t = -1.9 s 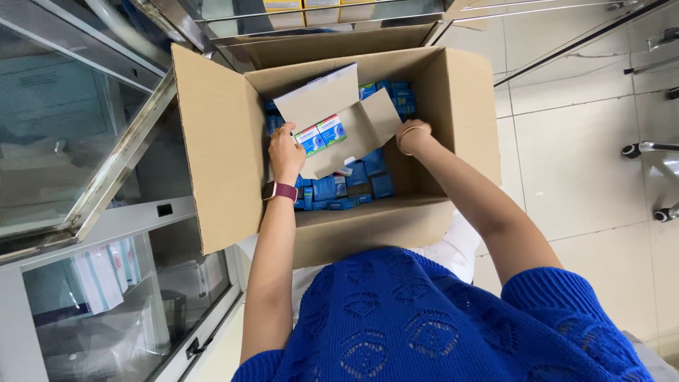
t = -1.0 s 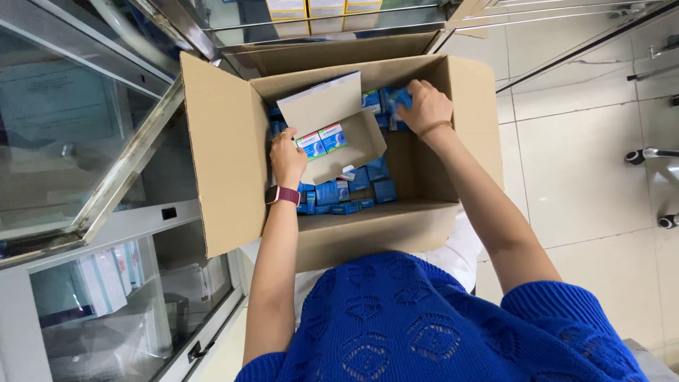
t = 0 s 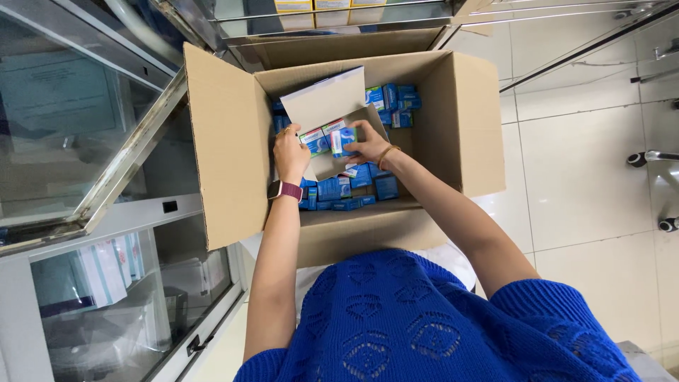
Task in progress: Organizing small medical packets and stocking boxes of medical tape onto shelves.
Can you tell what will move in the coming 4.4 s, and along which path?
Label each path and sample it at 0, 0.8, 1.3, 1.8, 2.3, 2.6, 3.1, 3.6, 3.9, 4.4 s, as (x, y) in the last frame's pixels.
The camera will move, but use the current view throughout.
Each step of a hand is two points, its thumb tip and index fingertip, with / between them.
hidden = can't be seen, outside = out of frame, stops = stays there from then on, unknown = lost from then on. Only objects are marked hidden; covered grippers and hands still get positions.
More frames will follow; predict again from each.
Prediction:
small blue medical tape box: (343, 142) (340, 136) (356, 133) (355, 131) (355, 123) (357, 118) stops
right hand: (345, 147)/(346, 127) (339, 143)/(347, 118) (367, 134)/(353, 117) (365, 126)/(359, 117) (366, 125)/(361, 111) (366, 142)/(371, 139) (396, 171)/(401, 166) (406, 106)/(409, 93) (415, 99)/(414, 98) (334, 147)/(332, 125)

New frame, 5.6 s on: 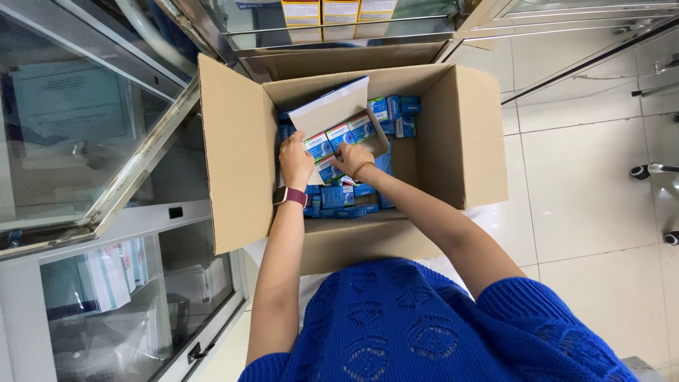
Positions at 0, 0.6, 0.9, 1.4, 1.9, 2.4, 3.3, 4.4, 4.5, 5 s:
small blue medical tape box: hidden hidden hidden hidden hidden hidden (356, 173) (348, 161) stops
right hand: (330, 162)/(338, 156) (332, 165)/(339, 155) (331, 164)/(334, 154) (328, 167)/(333, 158) (343, 157)/(343, 156) (381, 176)/(387, 146) (374, 186)/(341, 170) (354, 153)/(356, 142) (356, 150)/(360, 137) (349, 153)/(361, 155)

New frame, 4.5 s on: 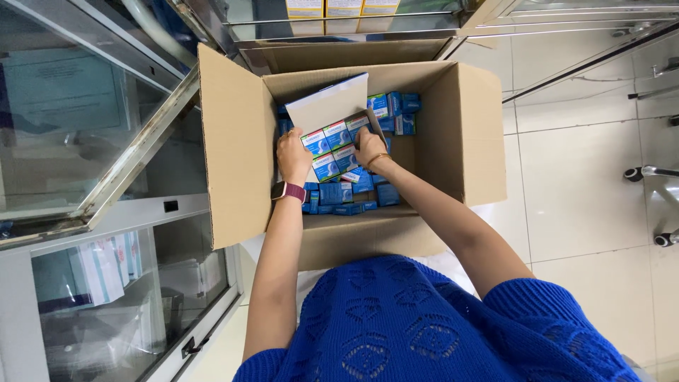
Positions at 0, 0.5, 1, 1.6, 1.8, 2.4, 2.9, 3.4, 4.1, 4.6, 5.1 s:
small blue medical tape box: hidden hidden hidden hidden hidden (400, 106) (353, 147) (372, 154) stops
right hand: (355, 148)/(359, 135) (347, 150)/(359, 153) (349, 150)/(356, 147) (363, 152)/(365, 155) (398, 107)/(397, 109) (402, 114)/(415, 109) (357, 140)/(358, 131) (374, 146)/(379, 135) (383, 147)/(386, 151) (384, 142)/(397, 145) (378, 143)/(377, 148)

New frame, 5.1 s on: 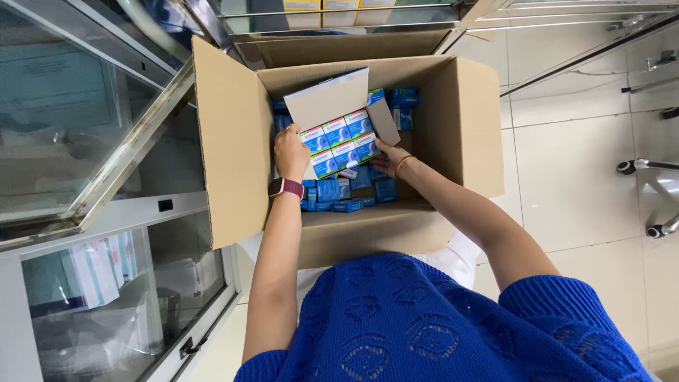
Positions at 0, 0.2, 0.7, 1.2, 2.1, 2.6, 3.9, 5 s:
blue and white Suremed display carton: (335, 132) (335, 131) (336, 137) (334, 128) (338, 135) (346, 149) (350, 152) (340, 146)
small blue medical tape box: (367, 146) (367, 146) (365, 156) (365, 134) (363, 154) (368, 167) stops
right hand: (374, 140)/(373, 145) (373, 139)/(375, 144) (366, 156)/(383, 175) (359, 140)/(373, 114) (358, 160)/(361, 138) (371, 166)/(360, 149) (375, 169)/(364, 157) (363, 156)/(361, 145)

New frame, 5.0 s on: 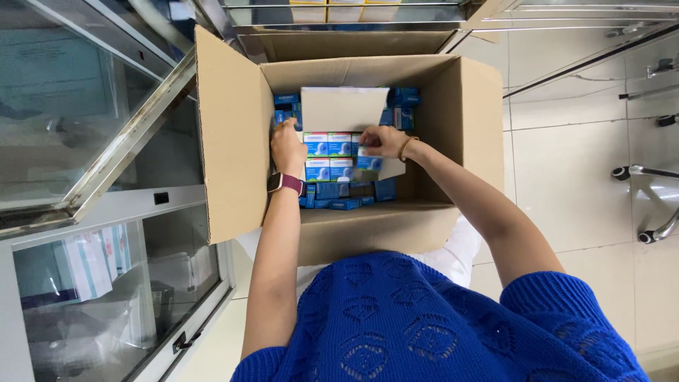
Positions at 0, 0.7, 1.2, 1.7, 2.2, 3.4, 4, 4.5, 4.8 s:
small blue medical tape box: (368, 162) (361, 169) (358, 169) (359, 170) (359, 170) (361, 152) stops
right hand: (364, 154)/(362, 142) (372, 192)/(360, 163) (371, 164)/(363, 152) (368, 179)/(365, 162) (370, 181)/(357, 160) (377, 163)/(370, 157) (359, 172)/(379, 185) (367, 157)/(373, 153) (362, 148)/(368, 144)

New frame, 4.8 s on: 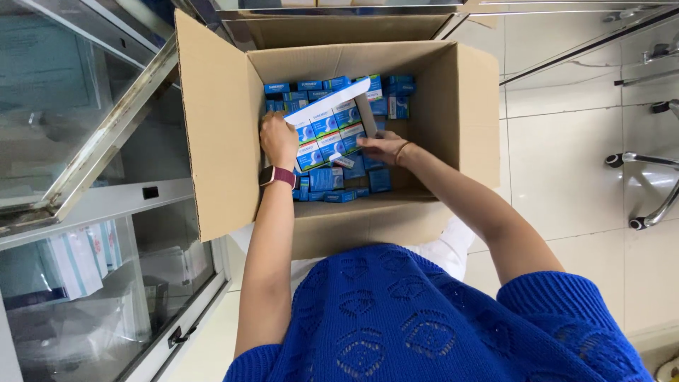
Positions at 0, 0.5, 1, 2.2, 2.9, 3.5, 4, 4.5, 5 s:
blue and white Suremed display carton: (329, 129) (328, 130) (325, 129) (317, 133) (306, 142) (303, 134) (303, 131) (294, 121) (303, 116)
left hand: (287, 123)/(287, 116) (287, 121)/(283, 115) (287, 114)/(266, 95) (327, 154)/(314, 129) (310, 137)/(302, 129) (296, 182)/(296, 183) (291, 187)/(292, 169) (286, 184)/(284, 169) (299, 139)/(297, 133)
right hand: (360, 141)/(365, 137) (371, 167)/(376, 132) (391, 102)/(390, 78) (352, 137)/(362, 117) (347, 135)/(345, 128) (342, 119)/(347, 89) (335, 146)/(321, 112) (329, 136)/(327, 122) (328, 114)/(335, 94)

